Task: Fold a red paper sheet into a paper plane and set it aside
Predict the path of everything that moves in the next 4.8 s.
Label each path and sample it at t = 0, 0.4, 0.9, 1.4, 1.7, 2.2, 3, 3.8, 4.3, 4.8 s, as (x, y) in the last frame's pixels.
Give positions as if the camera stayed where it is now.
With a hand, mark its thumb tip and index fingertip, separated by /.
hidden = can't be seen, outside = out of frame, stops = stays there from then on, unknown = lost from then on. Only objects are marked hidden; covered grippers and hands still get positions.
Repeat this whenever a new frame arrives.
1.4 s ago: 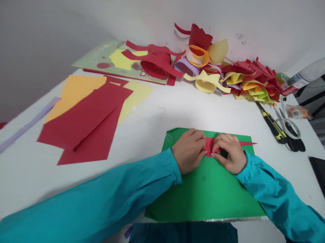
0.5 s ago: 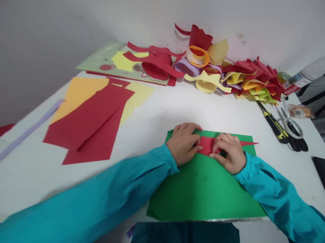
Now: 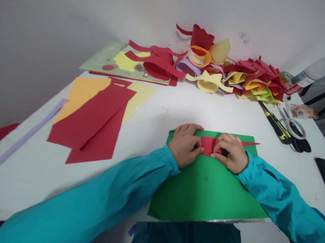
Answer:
left hand: (202, 149)/(198, 151) (202, 149)/(198, 149) (215, 180)/(213, 163) (214, 188)/(216, 164) (212, 174)/(208, 158) (206, 151)/(206, 151) (213, 150)/(211, 152) (216, 154)/(203, 153) (214, 148)/(212, 150) (214, 149)/(210, 152)
right hand: (210, 154)/(215, 154) (210, 154)/(214, 154) (211, 153)/(215, 155) (211, 153)/(215, 154) (211, 153)/(215, 154) (213, 160)/(210, 151) (215, 152)/(213, 152) (218, 153)/(213, 154) (219, 150)/(215, 151) (219, 151)/(215, 154)

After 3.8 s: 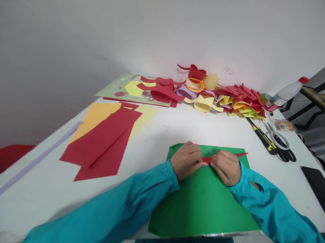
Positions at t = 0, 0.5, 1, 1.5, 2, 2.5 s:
red paper plane: (209, 160) (209, 159) (210, 159) (216, 156) (210, 153) (214, 176)
left hand: (210, 164)/(199, 165) (209, 159)/(207, 162) (208, 160)/(205, 163) (206, 155)/(202, 159) (200, 145)/(194, 145) (207, 149)/(201, 147)
right hand: (212, 165)/(209, 165) (213, 162)/(209, 163) (213, 162)/(210, 165) (215, 163)/(218, 150) (231, 156)/(226, 152) (223, 188)/(225, 179)

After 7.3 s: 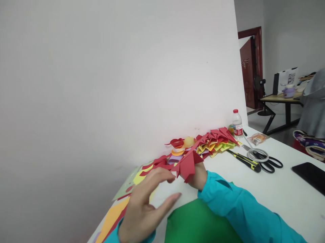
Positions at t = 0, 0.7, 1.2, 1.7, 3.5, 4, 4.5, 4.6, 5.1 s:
red paper plane: hidden (194, 161) (197, 152) (198, 153) (204, 152) (203, 152) stops
left hand: (175, 187)/(174, 179) (168, 184)/(168, 173) (175, 189)/(167, 168) (173, 179)/(176, 179) (160, 184)/(162, 184) (157, 185)/(158, 189) (158, 188)/(159, 185) (159, 188)/(159, 185) (154, 188)/(159, 190)

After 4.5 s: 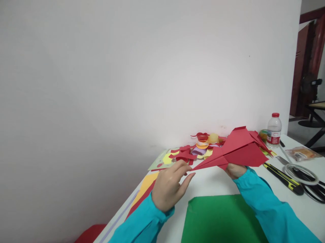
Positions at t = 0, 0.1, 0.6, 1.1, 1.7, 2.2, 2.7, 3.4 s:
left hand: (193, 173)/(193, 171) (193, 174)/(192, 171) (190, 173)/(193, 176) (189, 172)/(192, 174) (191, 174)/(192, 173) (195, 175)/(195, 174) (194, 176)/(193, 181) (197, 175)/(198, 173)
right hand: (216, 161)/(217, 149) (215, 161)/(216, 148) (216, 162)/(218, 146) (215, 160)/(218, 142) (216, 157)/(220, 137) (215, 162)/(213, 146) (215, 162)/(212, 151) (216, 162)/(212, 152)

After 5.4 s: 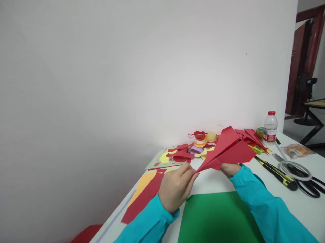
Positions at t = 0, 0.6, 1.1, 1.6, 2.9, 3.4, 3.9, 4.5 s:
red paper plane: (227, 149) (232, 147) (232, 148) (217, 146) (229, 127) (225, 130) stops
left hand: (197, 174)/(196, 174) (193, 172)/(191, 172) (192, 173)/(194, 174) (189, 175)/(198, 178) unknown

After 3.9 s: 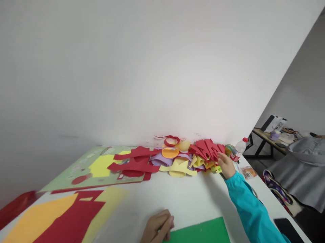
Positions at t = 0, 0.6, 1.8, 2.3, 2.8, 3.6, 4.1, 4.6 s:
large red paper sheet: hidden hidden hidden hidden (85, 188) (50, 192) (50, 191) (54, 185)
right hand: (215, 159)/(216, 153) (176, 212)/(181, 224) unknown

